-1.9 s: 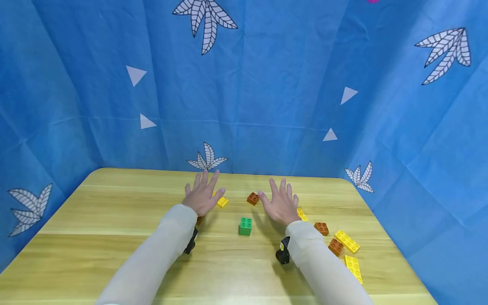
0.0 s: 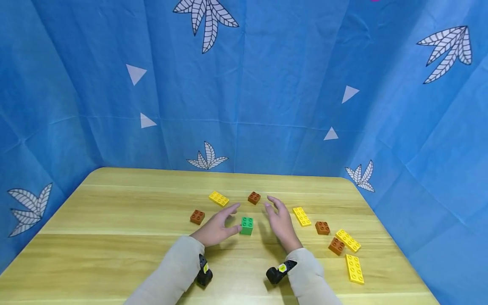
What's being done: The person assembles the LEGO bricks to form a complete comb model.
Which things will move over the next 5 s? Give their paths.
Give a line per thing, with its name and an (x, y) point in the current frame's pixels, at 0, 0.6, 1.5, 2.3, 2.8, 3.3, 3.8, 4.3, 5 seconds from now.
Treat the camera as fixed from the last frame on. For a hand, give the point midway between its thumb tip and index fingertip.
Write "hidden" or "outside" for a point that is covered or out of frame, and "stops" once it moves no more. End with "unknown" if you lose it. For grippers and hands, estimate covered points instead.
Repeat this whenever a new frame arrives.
green square brick: (247, 225) (247, 225) (247, 225) (247, 225) (249, 228) (250, 232) (252, 244) (256, 250) (256, 251)
left hand: (243, 213) (245, 218) (247, 220) (247, 222) (250, 223) (252, 228) (255, 241) (258, 248) (257, 248)

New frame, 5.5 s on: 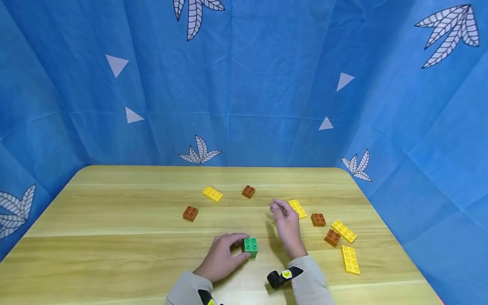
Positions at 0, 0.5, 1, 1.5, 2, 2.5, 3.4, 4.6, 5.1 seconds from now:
right hand: (275, 201) (284, 204) (300, 211) (309, 215) (316, 220) (326, 228) (333, 234) (331, 232) (327, 228)

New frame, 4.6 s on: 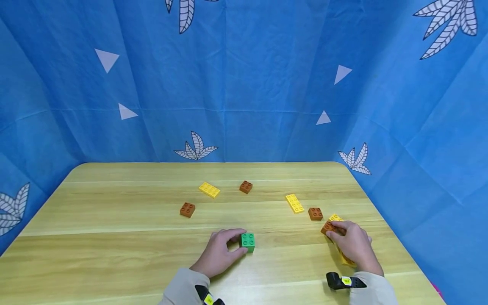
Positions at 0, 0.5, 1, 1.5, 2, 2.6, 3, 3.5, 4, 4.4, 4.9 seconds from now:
brown square brick: (329, 230) (324, 226) (319, 224) (312, 223) (301, 225) (286, 227) (279, 228) (272, 230) (267, 228) (258, 232) (253, 235)
right hand: (329, 226) (325, 222) (319, 221) (313, 219) (301, 222) (286, 225) (280, 227) (273, 227) (267, 227) (259, 229) (253, 234)

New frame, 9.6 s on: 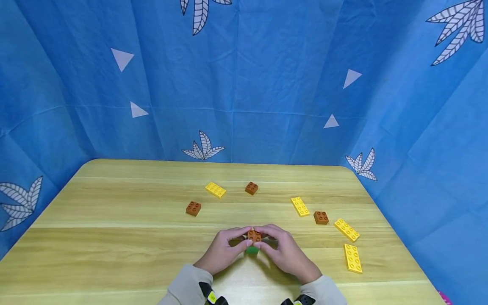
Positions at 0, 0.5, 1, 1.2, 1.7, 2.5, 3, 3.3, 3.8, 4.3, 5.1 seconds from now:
right hand: (255, 235) (255, 236) (255, 236) (254, 237) (255, 237) (264, 237) (280, 237) (291, 237) (308, 238) (323, 238) (350, 250)

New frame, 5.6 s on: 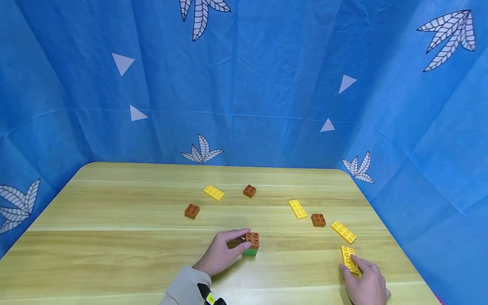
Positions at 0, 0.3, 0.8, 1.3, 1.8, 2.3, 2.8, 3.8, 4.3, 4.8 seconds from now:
long yellow plate: (351, 259) (351, 259) (350, 259) (348, 258) (342, 250) (332, 245) (322, 231) (294, 213) (283, 216) (274, 219)
right hand: (347, 260) (348, 261) (350, 261) (352, 259) (346, 252) (336, 247) (326, 235) (299, 217) (288, 220) (279, 222)

